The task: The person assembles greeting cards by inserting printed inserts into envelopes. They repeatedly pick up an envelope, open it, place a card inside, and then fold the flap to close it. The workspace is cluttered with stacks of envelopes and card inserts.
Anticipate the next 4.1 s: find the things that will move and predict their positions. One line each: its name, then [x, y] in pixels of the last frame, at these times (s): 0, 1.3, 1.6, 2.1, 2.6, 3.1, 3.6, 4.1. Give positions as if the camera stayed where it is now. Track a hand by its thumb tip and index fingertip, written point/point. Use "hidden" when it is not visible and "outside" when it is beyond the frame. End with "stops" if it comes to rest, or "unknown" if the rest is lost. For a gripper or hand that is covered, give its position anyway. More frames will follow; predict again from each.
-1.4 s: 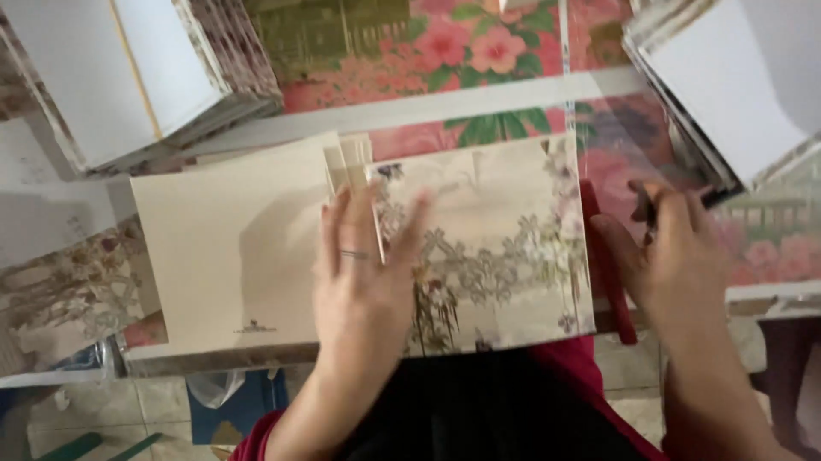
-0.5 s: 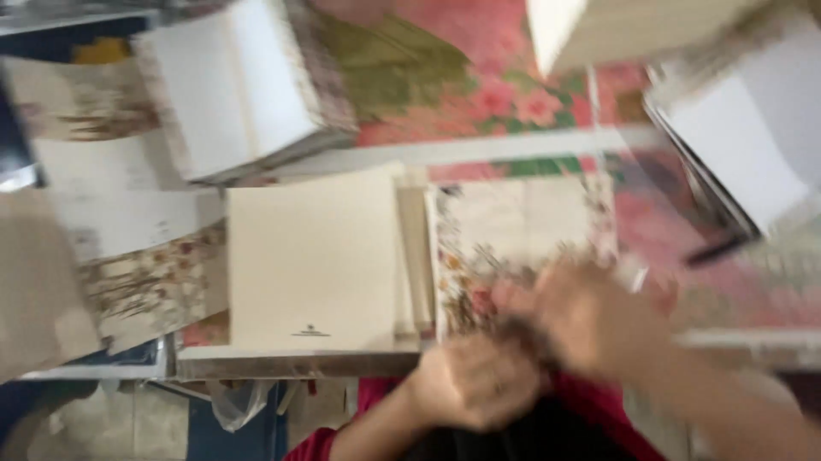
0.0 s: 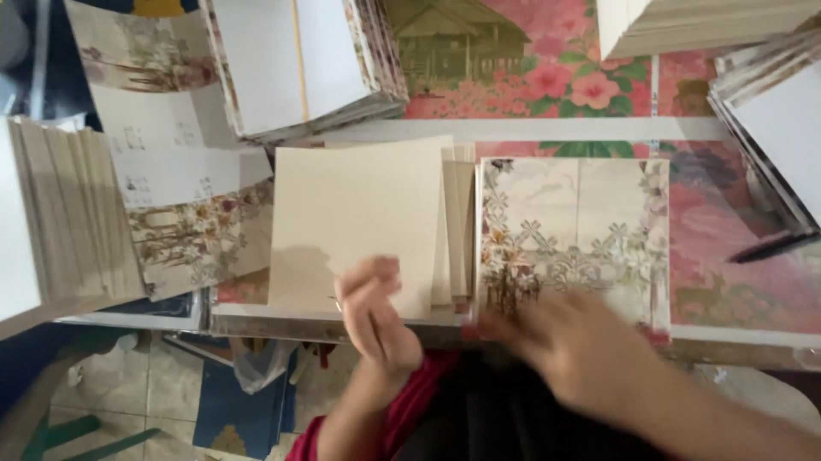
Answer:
floral invitation card with cream back: [572, 243] [563, 249] [545, 254] [570, 251] [588, 256] [580, 286] [369, 237] [382, 250]
floral gatefold invitation insert: [782, 141] [782, 141] [782, 141] [782, 141] [782, 141] [782, 141] outside [802, 299]
red creasing stick: [558, 333] [673, 226] [683, 217] outside outside [792, 297] [818, 332] [818, 332]
left hand: [391, 303]/[406, 296] [460, 335]/[409, 284] [460, 339]/[407, 295] [459, 340]/[414, 290] [548, 317]/[553, 248] [508, 354]/[543, 312] [312, 301]/[340, 356] [612, 378]/[601, 238]
right hand: [530, 341]/[482, 312] [597, 186]/[606, 170] [586, 174]/[581, 168] [700, 307]/[720, 276] [648, 277]/[662, 234] [719, 237]/[724, 238] outside outside

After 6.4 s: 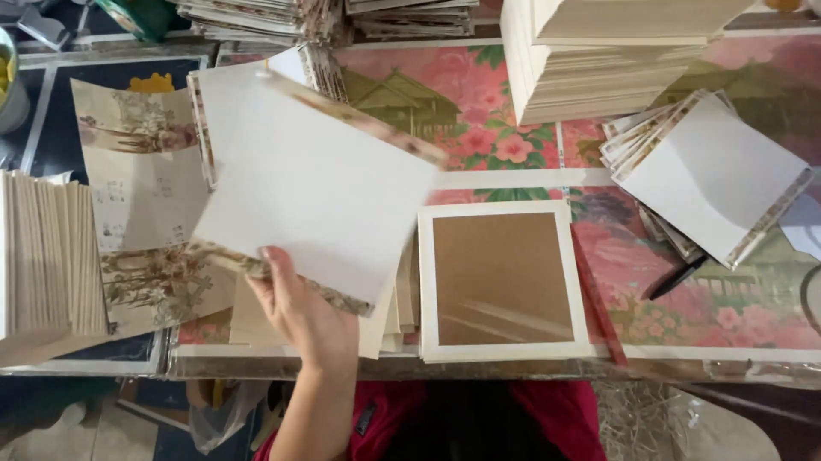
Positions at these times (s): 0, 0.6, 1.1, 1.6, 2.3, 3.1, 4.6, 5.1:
floral gatefold invitation insert: [321, 192] [300, 229] [523, 413] [528, 302] [509, 294] [492, 255] [577, 281] [578, 311]
small metal blade tool: hidden hidden hidden [633, 324] [618, 314] [601, 284] hidden hidden
left hand: [272, 248]/[261, 238] [388, 266]/[428, 270] [529, 378]/[558, 363] [436, 311]/[436, 290] [440, 294]/[438, 259] [429, 266]/[413, 225] [480, 271]/[443, 202] [479, 280]/[449, 226]

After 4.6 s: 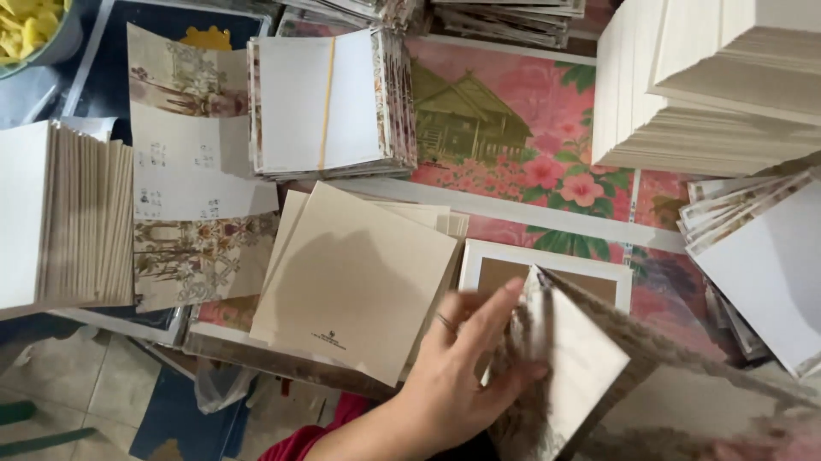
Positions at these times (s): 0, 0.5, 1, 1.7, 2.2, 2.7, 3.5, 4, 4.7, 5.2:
floral gatefold invitation insert: [635, 384] [620, 400] [618, 400] [545, 338] [547, 328] stops
left hand: [538, 367]/[515, 287] [533, 374]/[513, 308] [509, 384]/[474, 314] [472, 311]/[462, 262] [469, 302]/[462, 257] stops
right hand: [760, 427]/[770, 433] [743, 432]/[767, 454] [708, 415]/[717, 445] [620, 337]/[623, 314] [616, 335]/[619, 316] [618, 336]/[621, 310] [616, 335]/[610, 311] [614, 335]/[608, 312] [615, 327]/[609, 311] [617, 326]/[611, 310]

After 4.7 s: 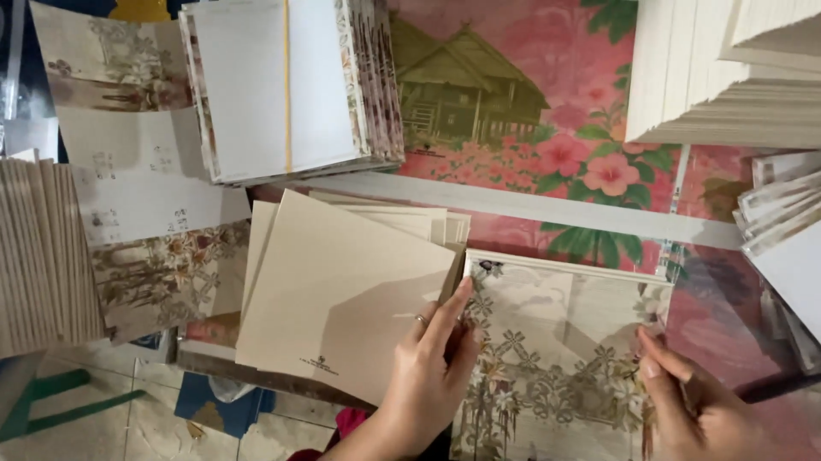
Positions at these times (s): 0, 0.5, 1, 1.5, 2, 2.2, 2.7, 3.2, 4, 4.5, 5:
floral gatefold invitation insert: [561, 365] [561, 366] [557, 366] [564, 374] [559, 376] [551, 367] [538, 381] outside [542, 387] [538, 395] [535, 394]
red creasing stick: hidden hidden hidden [655, 362] [631, 413] [653, 311] [559, 292] [573, 376] outside [543, 433] [619, 282]
left hand: [474, 335]/[466, 282] [474, 334]/[469, 283] [472, 332]/[467, 282] [486, 372]/[550, 341] [571, 433]/[593, 368] [566, 431]/[570, 357] [347, 446]/[338, 349] outside [444, 453]/[431, 414] [437, 449]/[417, 394] [433, 449]/[422, 392]
right hand: [652, 359]/[645, 332] [655, 361]/[647, 334] [648, 367]/[644, 334] [655, 356]/[681, 323] [655, 430]/[634, 389] [653, 332]/[641, 290] [492, 287]/[468, 258] [534, 358]/[513, 331] outside/[560, 454] [529, 445]/[574, 412] [590, 304]/[595, 278]

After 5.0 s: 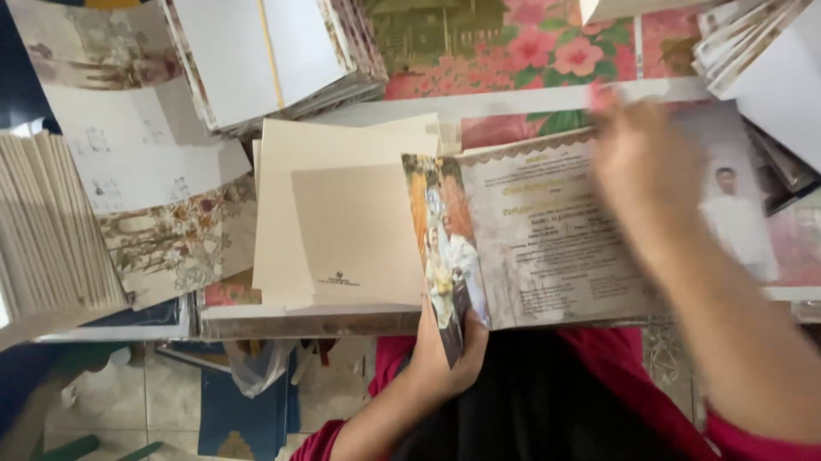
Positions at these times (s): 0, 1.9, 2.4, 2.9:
cream backing board with brown panel: hidden [350, 237] [370, 223] [370, 223]
floral gatefold invitation insert: [782, 83] [782, 83] [816, 103] outside
red creasing stick: [609, 122] [687, 232] stops
left hand: [474, 313]/[451, 265] [369, 296]/[415, 345] [494, 326]/[502, 347] [613, 231]/[622, 196]

